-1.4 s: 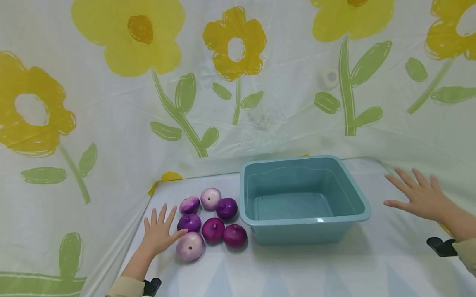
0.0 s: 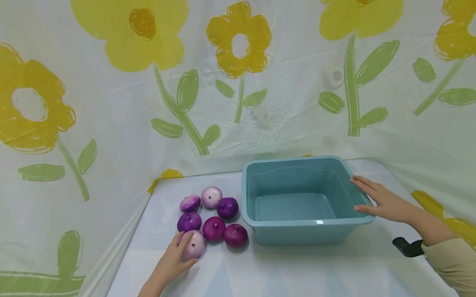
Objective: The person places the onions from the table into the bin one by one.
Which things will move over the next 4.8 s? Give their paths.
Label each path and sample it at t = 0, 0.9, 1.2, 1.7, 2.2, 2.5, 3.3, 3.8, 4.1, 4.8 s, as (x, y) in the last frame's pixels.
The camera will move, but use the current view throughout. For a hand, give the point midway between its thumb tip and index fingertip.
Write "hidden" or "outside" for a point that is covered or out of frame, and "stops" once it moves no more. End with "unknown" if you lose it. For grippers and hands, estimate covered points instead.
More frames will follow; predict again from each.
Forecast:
large pale purple onion: (193, 245) (187, 226) (181, 211) (182, 189) (201, 168) (213, 162) (270, 155) (292, 165) (290, 175) (282, 214)
left hand: (193, 248) (187, 226) (180, 211) (181, 189) (199, 168) (212, 161) (268, 154) (289, 164) (288, 165) (254, 168)

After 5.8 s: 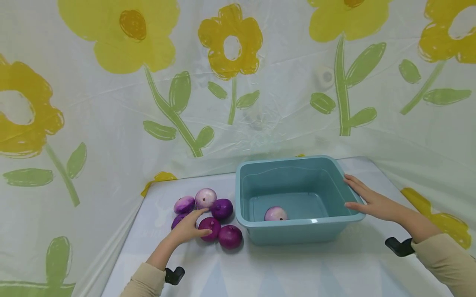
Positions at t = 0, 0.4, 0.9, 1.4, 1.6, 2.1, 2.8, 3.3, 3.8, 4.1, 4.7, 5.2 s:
magenta onion: (210, 229) (210, 229) (209, 229) (210, 229) (208, 227) (203, 215) (201, 192) (209, 174) (234, 167) (250, 168) (274, 184) (308, 199)
left hand: (208, 221) (209, 233) (210, 232) (210, 231) (208, 229) (202, 217) (200, 194) (210, 175) (235, 168) (251, 167) (268, 169) (262, 168)

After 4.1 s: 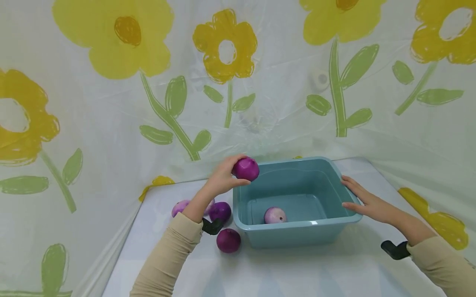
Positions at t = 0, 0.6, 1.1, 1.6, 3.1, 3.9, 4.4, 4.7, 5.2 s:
magenta onion: (245, 170) (270, 186) (303, 200) stops
magenta onion: (228, 240) (228, 240) (228, 240) (228, 240) (233, 237) (232, 237) (224, 234) (220, 227) (214, 212)
left hand: (248, 170) (264, 171) (258, 170) (232, 176) (230, 242) (231, 240) (223, 238) (219, 231) (211, 213)

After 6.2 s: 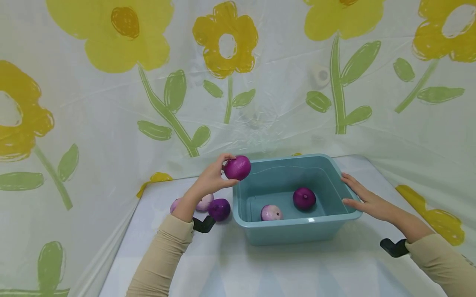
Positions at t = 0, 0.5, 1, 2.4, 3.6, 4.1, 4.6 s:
magenta onion: (237, 167) (260, 169) (302, 213) stops
dark purple onion: (219, 210) (219, 210) (219, 210) (219, 210) (218, 206) (218, 205) (212, 196)
left hand: (235, 171) (258, 171) (256, 172) (215, 205) (219, 207) (218, 205) (212, 196)

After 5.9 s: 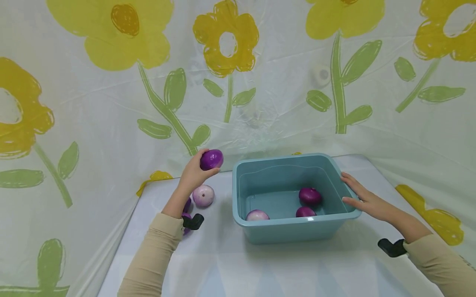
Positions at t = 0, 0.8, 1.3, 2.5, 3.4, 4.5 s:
dark purple onion: (211, 160) (248, 156) (260, 165) (267, 207) stops
left hand: (212, 159) (249, 155) (262, 165) (216, 169) (204, 186) (206, 195)

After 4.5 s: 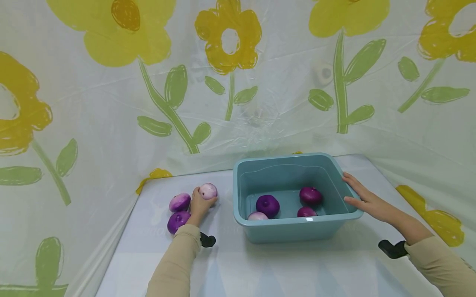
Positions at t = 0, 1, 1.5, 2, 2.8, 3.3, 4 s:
white and purple onion: (207, 193) (202, 172) (205, 156) (222, 146) (257, 151) (261, 160) (262, 201)
left hand: (206, 193) (200, 171) (203, 156) (221, 146) (256, 150) (262, 159) (252, 153)

